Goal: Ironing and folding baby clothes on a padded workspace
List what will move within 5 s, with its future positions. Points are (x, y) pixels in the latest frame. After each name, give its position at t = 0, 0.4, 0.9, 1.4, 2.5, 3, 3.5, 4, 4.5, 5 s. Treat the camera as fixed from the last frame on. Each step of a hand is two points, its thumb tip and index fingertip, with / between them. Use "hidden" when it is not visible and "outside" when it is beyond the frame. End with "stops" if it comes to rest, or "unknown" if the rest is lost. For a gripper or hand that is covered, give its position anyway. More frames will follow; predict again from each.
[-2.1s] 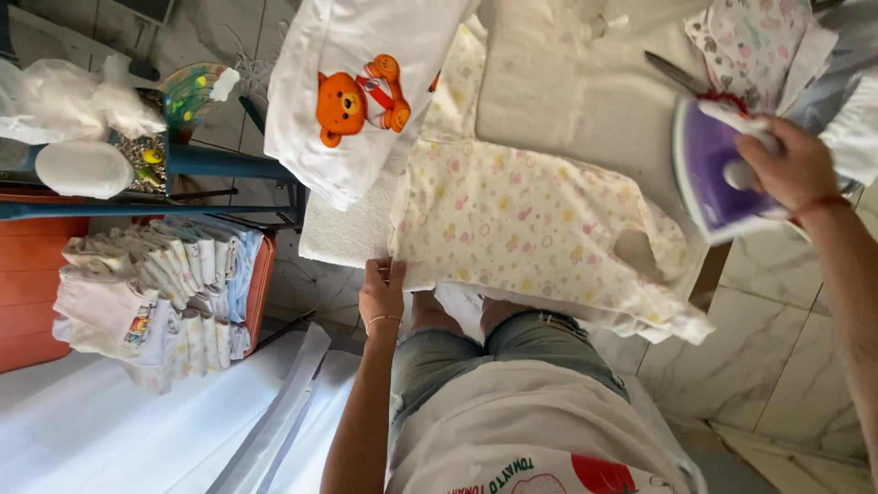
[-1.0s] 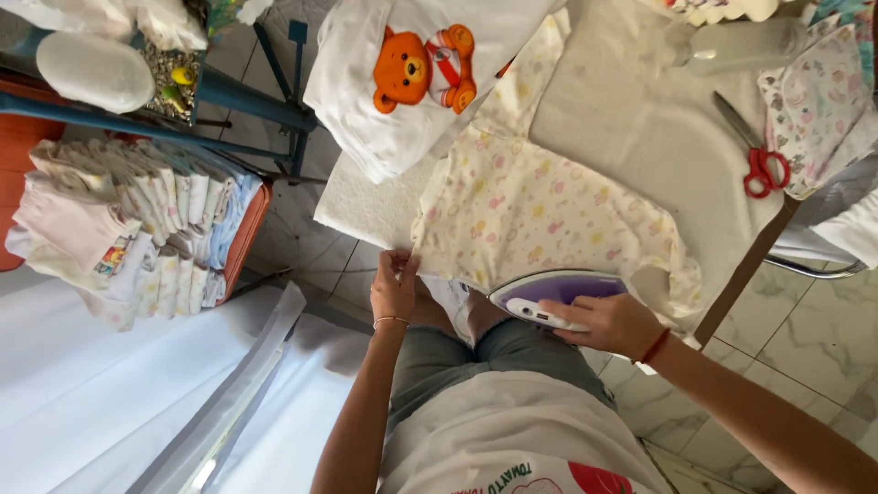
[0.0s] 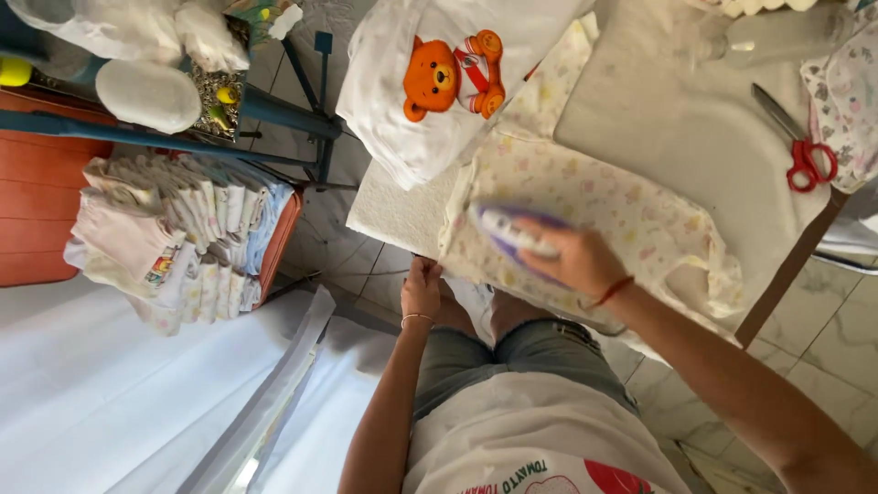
purple and white iron: (528, 240) (652, 240) (768, 176) (787, 189) (787, 189) (787, 189) (787, 189) (776, 174) (774, 152) (774, 152)
cream patterned baby onesie: (583, 220) (569, 234) (592, 248) (608, 247) (633, 233) (627, 226) (630, 227) (646, 237) (643, 232) (640, 246)
left hand: (438, 269)/(433, 271) (443, 266)/(438, 269) (460, 295)/(448, 291) (462, 313)/(444, 317) (551, 260)/(539, 230) (480, 238)/(481, 227) (537, 283)/(549, 231) (556, 141)/(547, 107) (569, 102)/(541, 96) (521, 175)/(528, 163)
right hand: (516, 258)/(521, 235) (651, 242)/(670, 214) (784, 175)/(793, 141) (689, 359)/(693, 341) (636, 282)/(643, 265) (579, 255)/(592, 236) (575, 265)/(576, 249) (828, 223)/(866, 184) (788, 256)/(779, 246) (765, 285)/(763, 273)

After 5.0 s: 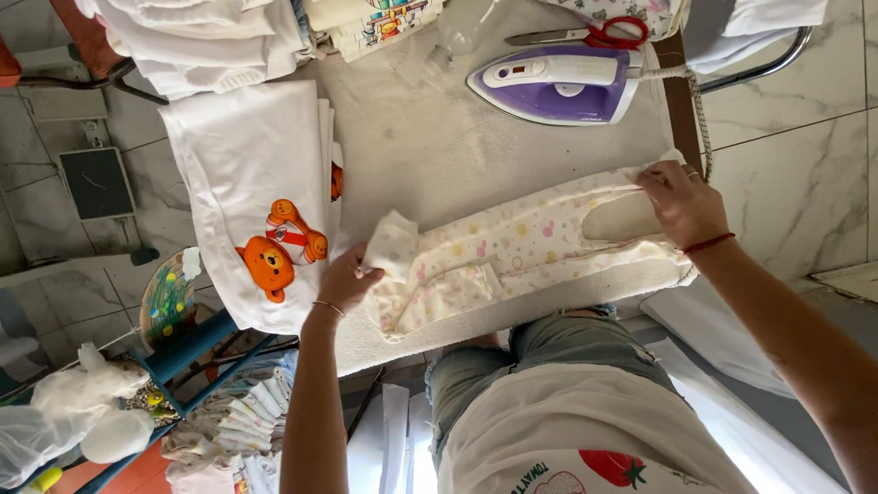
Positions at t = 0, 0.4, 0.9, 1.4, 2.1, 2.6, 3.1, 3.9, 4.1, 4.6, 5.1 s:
cream patterned baby onesie: (514, 247) (519, 245) (519, 230) (503, 252) (519, 240) (477, 263) (453, 269) (519, 249) (523, 247) (522, 251) (522, 243)
left hand: (381, 271)/(381, 257) (398, 254)/(388, 252) (439, 273)/(436, 257) (443, 251)/(437, 235) (664, 179)/(656, 163) (424, 305)/(410, 273) (404, 294)/(375, 298) (528, 263)/(506, 225) (537, 271)/(509, 223) (536, 275)/(511, 227) (536, 250)/(510, 207)
right hand: (653, 187)/(639, 181) (655, 189)/(643, 176) (451, 282)/(441, 254) (510, 236)/(521, 223) (655, 228)/(664, 246) (516, 311)/(507, 304) (448, 294)/(445, 248) (564, 217)/(569, 200) (554, 246)/(575, 209) (558, 292)/(571, 282) (560, 274)/(578, 272)

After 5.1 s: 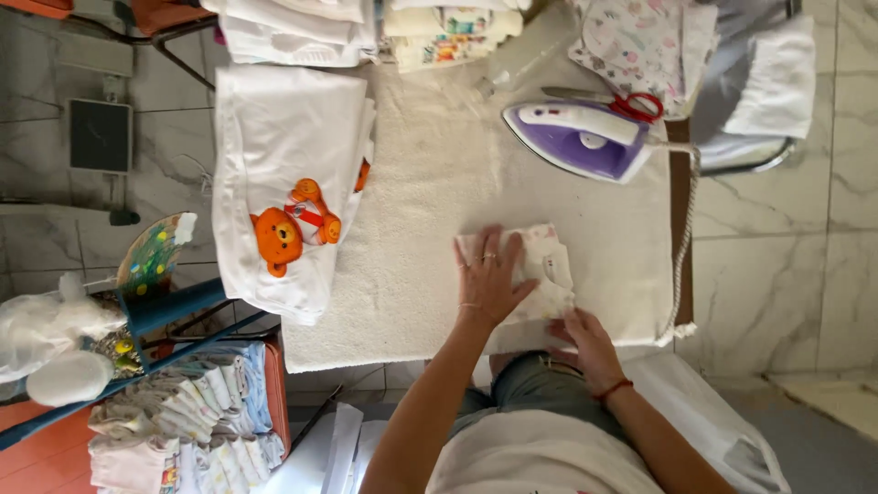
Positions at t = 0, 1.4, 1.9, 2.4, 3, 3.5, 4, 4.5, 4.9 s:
cream patterned baby onesie: (521, 272) outside outside outside outside hidden hidden hidden hidden
white cloth with orange teddy bear print: (288, 189) (288, 189) (288, 189) (288, 189) (296, 197) (301, 279) (473, 286) stops
left hand: (534, 281)/(519, 234) (385, 316)/(374, 297) (288, 321)/(270, 335) (304, 313)/(288, 312) (285, 285)/(288, 288) (324, 310)/(304, 288) (363, 385)/(340, 363) (370, 299)/(359, 279) (385, 320)/(372, 303)
right hand: (556, 304)/(569, 309) outside unknown

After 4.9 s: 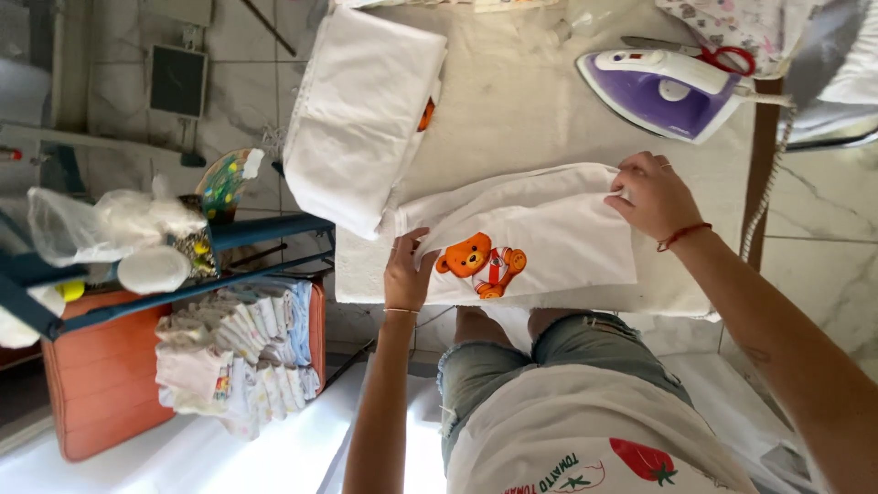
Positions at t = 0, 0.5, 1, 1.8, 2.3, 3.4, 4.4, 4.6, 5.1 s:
white cloth with orange teddy bear print: (521, 236) (505, 338) (463, 483) (531, 410) (549, 432) (531, 210) (528, 207) stops
left hand: (438, 253)/(426, 234) (484, 472)/(489, 451) outside (473, 418)/(469, 408) (410, 476)/(413, 471) (428, 300)/(422, 303) (417, 298)/(416, 303) (422, 278)/(421, 285) (430, 136)/(428, 145)
right hand: (613, 201)/(619, 190) (599, 270)/(596, 274) (586, 443)/(607, 432) (600, 462)/(598, 448) (693, 456)/(681, 442) (628, 274)/(645, 273) (639, 282)/(657, 278) (634, 251)/(639, 255) (628, 135)/(634, 132)

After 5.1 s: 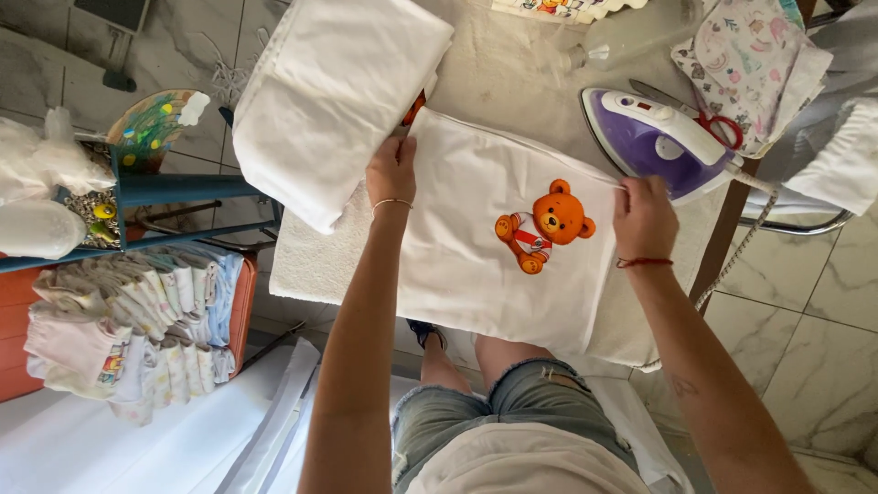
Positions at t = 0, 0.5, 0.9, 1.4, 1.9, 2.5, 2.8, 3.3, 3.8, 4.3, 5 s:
purple and white iron: (658, 143) (658, 143) (658, 143) (665, 143) (553, 284) (565, 305) (603, 183) (569, 280) (590, 187) (582, 185) (563, 189)
white cloth with orange teddy bear print: (505, 231) (516, 217) (512, 221) (488, 218) (488, 218) (488, 218) (488, 218) (488, 218) (488, 218) (504, 228) (478, 223)
left hand: (414, 139)/(409, 146) (399, 96)/(398, 102) (408, 146)/(445, 91) (527, 308)/(516, 266) (377, 291)/(350, 270) (376, 292)/(349, 267) (377, 292)/(350, 267) (381, 291)/(352, 266) (380, 288)/(353, 263) (438, 107)/(435, 95) (440, 89)/(427, 82)
right hand: (617, 188)/(624, 187) (662, 185)/(675, 182) (636, 192)/(625, 175) (653, 143)/(673, 111) (534, 311)/(532, 285) (532, 337)/(518, 308) (568, 184)/(576, 160) (540, 278)/(567, 253) (565, 194)/(568, 156) (555, 179)/(556, 139) (525, 161)/(530, 125)

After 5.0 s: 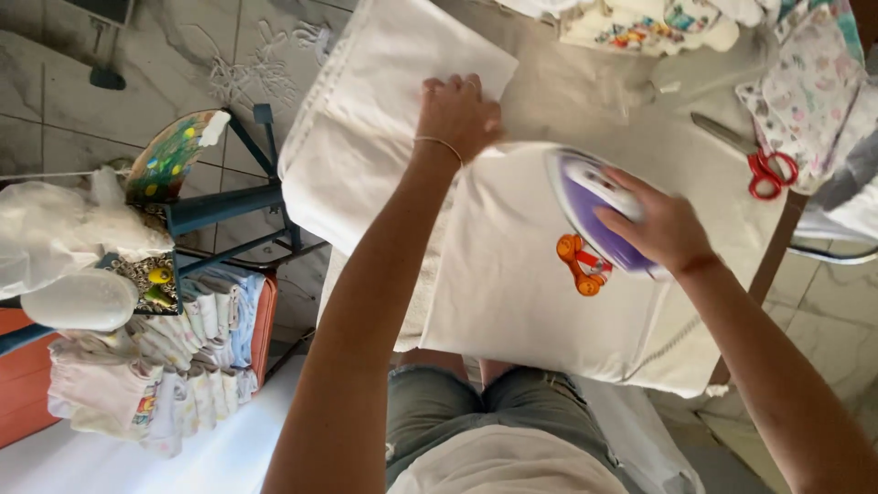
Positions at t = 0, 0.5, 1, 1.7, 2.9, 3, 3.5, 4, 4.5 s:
purple and white iron: (606, 213) (566, 238) (612, 218) (621, 240) (509, 273) (496, 290) (521, 239) (659, 239) (556, 186)
white cloth with orange teddy bear print: (535, 261) (540, 261) (544, 254) (559, 260) (573, 262) (572, 263) (573, 265) (567, 267) (563, 267)
left hand: (506, 127)/(488, 117) (492, 131)/(489, 129) (495, 129)/(489, 131) (489, 131)/(482, 132) (485, 131)/(477, 124) (489, 134)/(479, 126) (505, 145)/(492, 129) (500, 141)/(490, 131) (485, 129)/(488, 129)
right hand: (603, 213)/(606, 171) (556, 245)/(561, 213) (601, 223)/(609, 182) (619, 244)/(632, 207) (480, 276)/(500, 226) (469, 306)/(487, 258) (493, 252)/(499, 203) (664, 238)/(663, 205) (540, 189)/(524, 162)

